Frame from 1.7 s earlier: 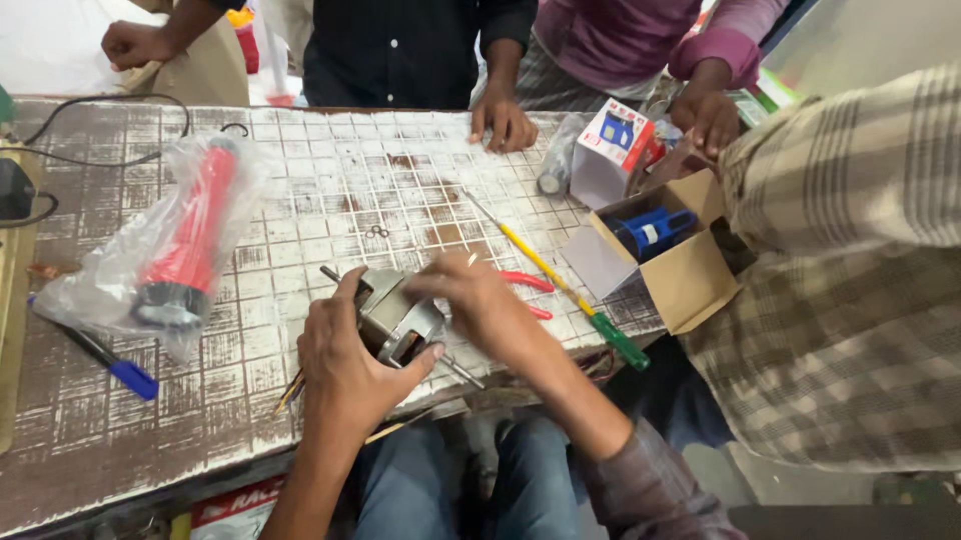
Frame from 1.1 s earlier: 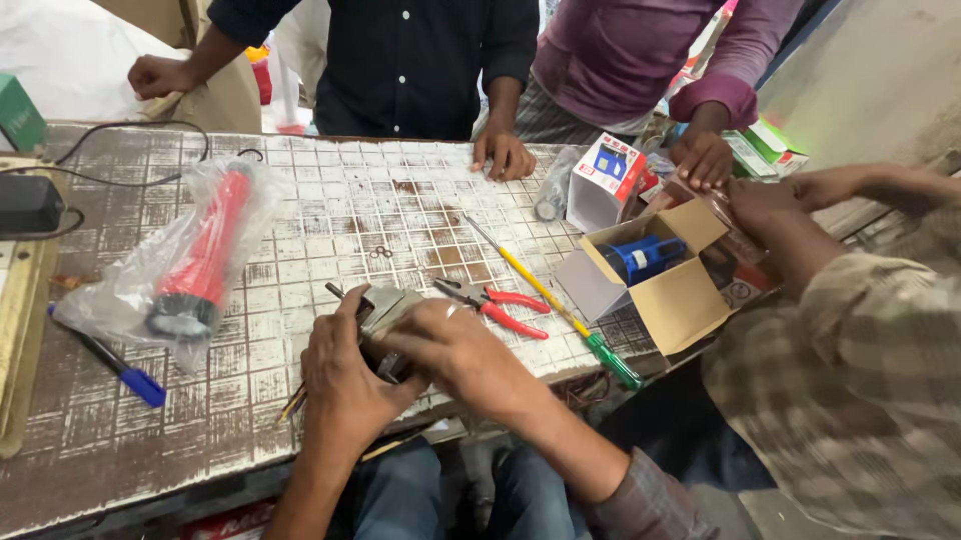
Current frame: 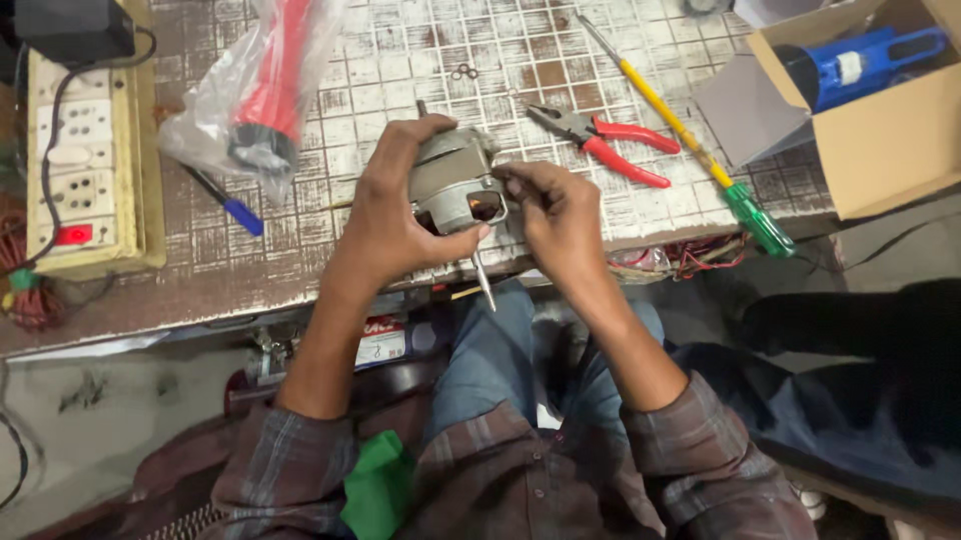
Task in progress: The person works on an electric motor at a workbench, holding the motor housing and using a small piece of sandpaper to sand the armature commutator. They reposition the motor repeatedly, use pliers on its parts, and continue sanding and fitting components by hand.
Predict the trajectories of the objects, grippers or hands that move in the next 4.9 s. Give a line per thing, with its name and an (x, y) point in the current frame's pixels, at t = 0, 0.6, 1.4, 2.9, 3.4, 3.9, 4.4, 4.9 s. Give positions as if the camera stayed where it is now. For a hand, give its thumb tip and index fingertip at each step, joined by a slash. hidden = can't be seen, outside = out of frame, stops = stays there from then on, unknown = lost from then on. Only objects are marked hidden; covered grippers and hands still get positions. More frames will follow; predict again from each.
grey metal electric motor: (453, 180) (454, 186) (486, 175) (430, 206) (446, 205) (433, 180) (455, 204) (450, 206)
small piece of brown sandpaper: (503, 180) (506, 190) (533, 159) (494, 209) (563, 189) hidden hidden hidden
left hand: (481, 229)/(449, 122) (475, 235)/(461, 134) (500, 231)/(476, 94) (460, 259)/(398, 163) (483, 255)/(404, 156) (493, 261)/(421, 154) (487, 252)/(413, 150) (482, 256)/(411, 154)
right hand: (519, 184)/(500, 161) (516, 198)/(490, 165) (553, 161)/(544, 151) (502, 210)/(484, 188) (588, 185)/(584, 181) (458, 258)/(412, 242) outside outside

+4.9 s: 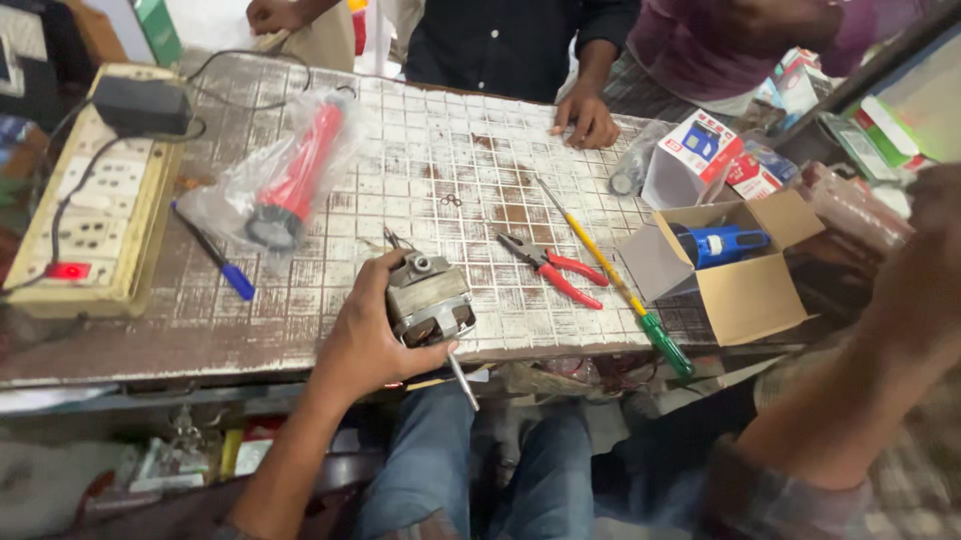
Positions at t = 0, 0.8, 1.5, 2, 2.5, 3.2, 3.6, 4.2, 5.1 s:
small piece of brown sandpaper: hidden hidden (597, 489) hidden hidden (486, 300) (459, 292) hidden hidden
left hand: (451, 346)/(404, 253) (442, 343)/(401, 251) (437, 343)/(397, 253) (431, 345)/(394, 258) (439, 342)/(396, 251) (458, 340)/(397, 253) stops
right hand: (916, 178)/(902, 160) (835, 230)/(829, 192) (659, 529)/(622, 472) unknown

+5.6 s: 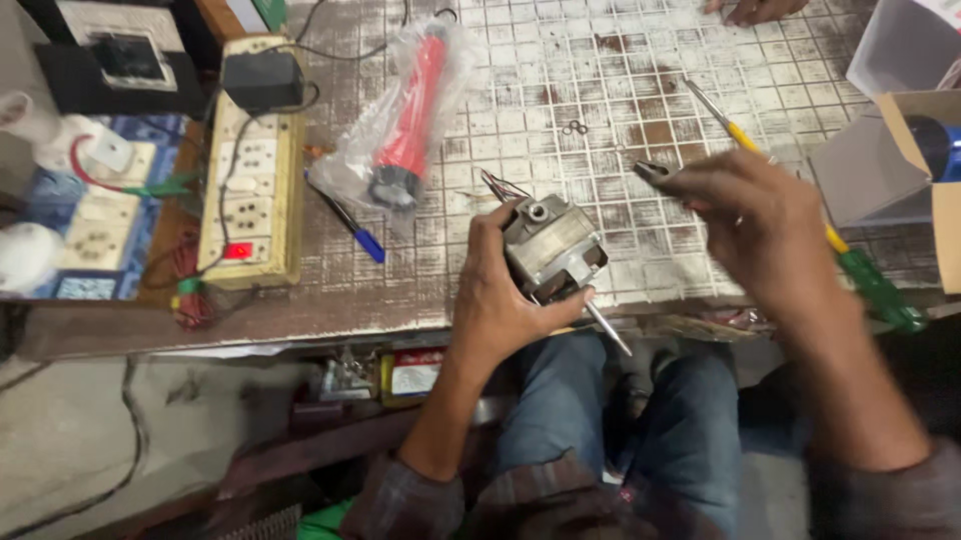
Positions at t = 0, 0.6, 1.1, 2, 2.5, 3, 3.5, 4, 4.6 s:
grey metal electric motor: (553, 247) (554, 246) (547, 247) (556, 247) (558, 248) (559, 253) (567, 243) (558, 231) (560, 229)
small piece of brown sandpaper: hidden (594, 245) (566, 270) (592, 298) (654, 240) (628, 251) stops
left hand: (590, 291)/(515, 201) (589, 299)/(520, 191) (596, 296)/(514, 198) (574, 302)/(521, 204) (575, 302)/(524, 197) (525, 249)/(500, 187) (493, 231)/(485, 196) (497, 233)/(491, 212) (492, 223)/(486, 215)
right hand: (681, 201)/(646, 186) (632, 261)/(608, 241) (630, 280)/(598, 268) (624, 287)/(610, 265) (660, 246)/(637, 210) (610, 358)/(628, 313) (663, 238)/(667, 227) (657, 208)/(653, 220) (666, 202)/(663, 239)

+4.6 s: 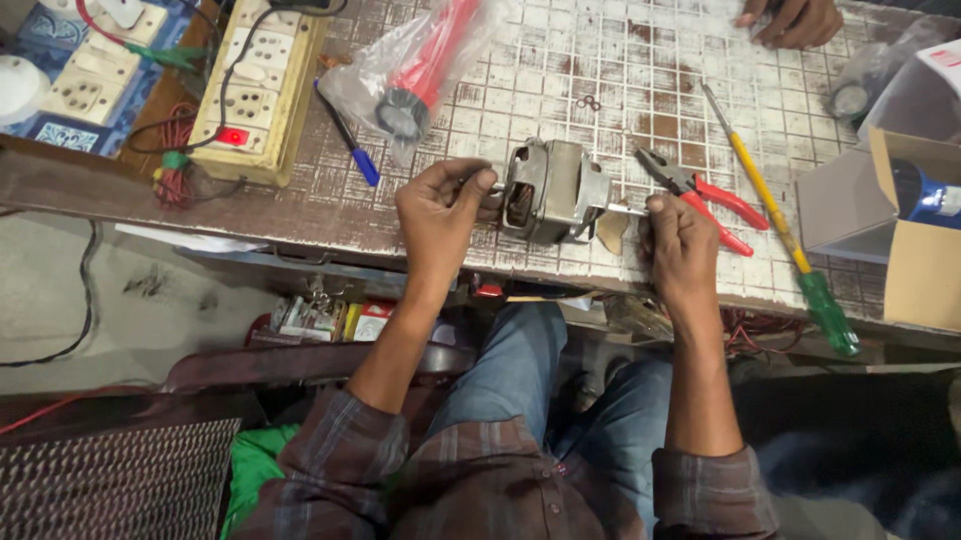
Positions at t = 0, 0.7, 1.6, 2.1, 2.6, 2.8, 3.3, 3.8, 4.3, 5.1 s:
grey metal electric motor: (554, 192) (556, 186) (588, 195) stops
left hand: (489, 176)/(486, 168) (536, 232)/(506, 160) (500, 240)/(479, 201) (516, 234)/(500, 207) (582, 223)/(574, 198) (595, 228)/(590, 208) (598, 260)/(606, 237) (597, 234)/(594, 212) (616, 245)/(610, 228) (621, 256)/(614, 225)
right hand: (658, 195)/(647, 231) (588, 257)/(618, 193) (626, 215)/(648, 200) (642, 239)/(653, 228) (637, 218)/(656, 178) (650, 220)/(663, 209) (651, 286)/(634, 315) (664, 250)/(683, 228) (653, 251)/(659, 255) (641, 234)/(649, 222)

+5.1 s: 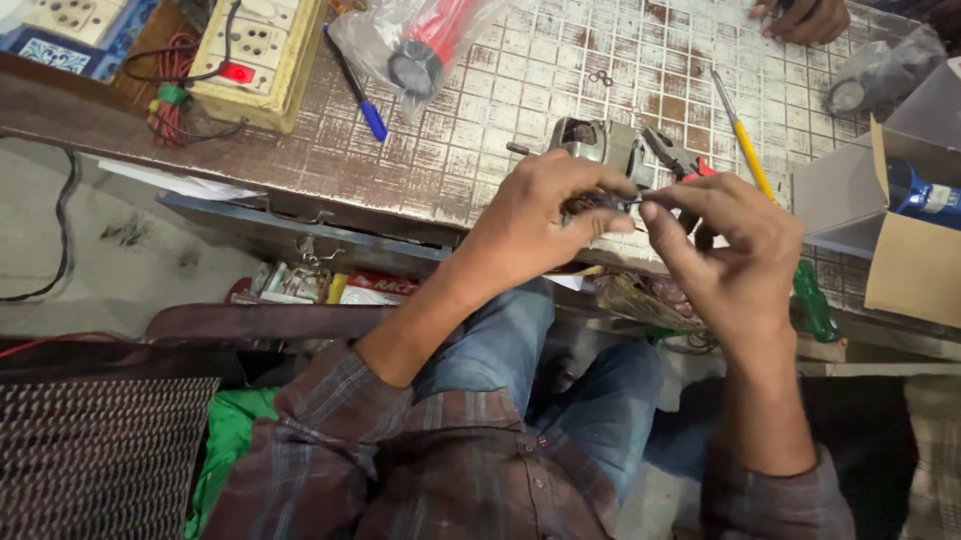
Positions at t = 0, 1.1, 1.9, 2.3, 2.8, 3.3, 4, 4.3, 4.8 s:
left hand: (627, 227)/(622, 196) (618, 227)/(613, 215) (581, 222)/(579, 182) (552, 209)/(572, 195) (578, 222)/(592, 200) (579, 221)/(574, 200) (598, 213)/(592, 197) (600, 193)/(593, 177) (615, 206)/(616, 188)
right hand: (648, 207)/(657, 196) (648, 212)/(652, 248) (652, 225)/(656, 268) (608, 242)/(618, 187) (611, 251)/(620, 214) (613, 240)/(619, 211) (632, 207)/(653, 207) (670, 198)/(676, 149) (648, 219)/(665, 218)

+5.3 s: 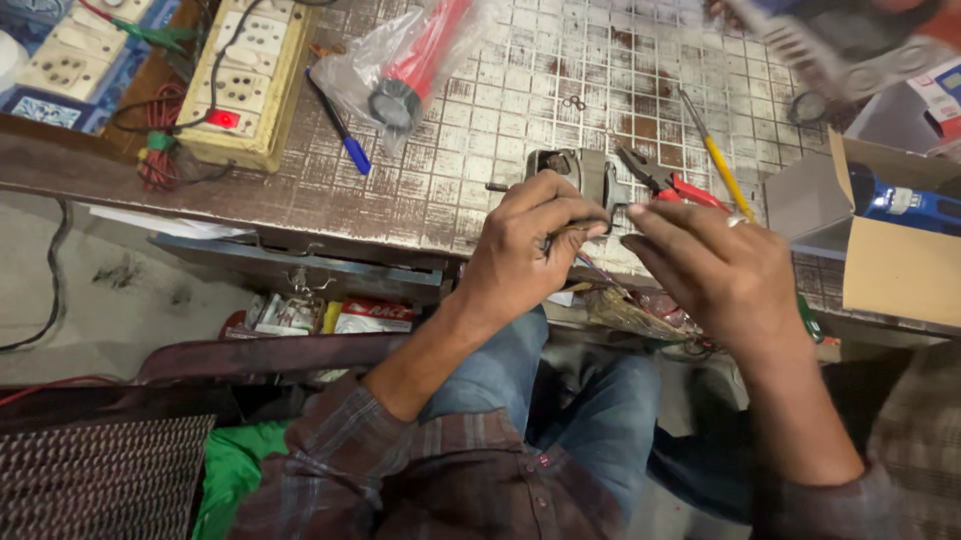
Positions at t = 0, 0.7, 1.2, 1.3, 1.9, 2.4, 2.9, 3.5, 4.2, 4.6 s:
left hand: (596, 229)/(600, 213) (594, 244)/(598, 226) (559, 240)/(573, 211) (559, 215)/(569, 199) (567, 178)/(547, 191) (546, 99)/(538, 92) (571, 113)/(577, 100) (572, 116)/(579, 98) (566, 123)/(591, 121) (560, 127)/(585, 135)
right hand: (645, 245)/(650, 218) (629, 245)/(633, 242) (673, 213)/(664, 240) (657, 219)/(652, 238) (619, 244)/(618, 225) (604, 254)/(625, 210) (616, 249)/(628, 220) (623, 246)/(639, 222) (605, 237)/(622, 215) (614, 245)/(626, 222)

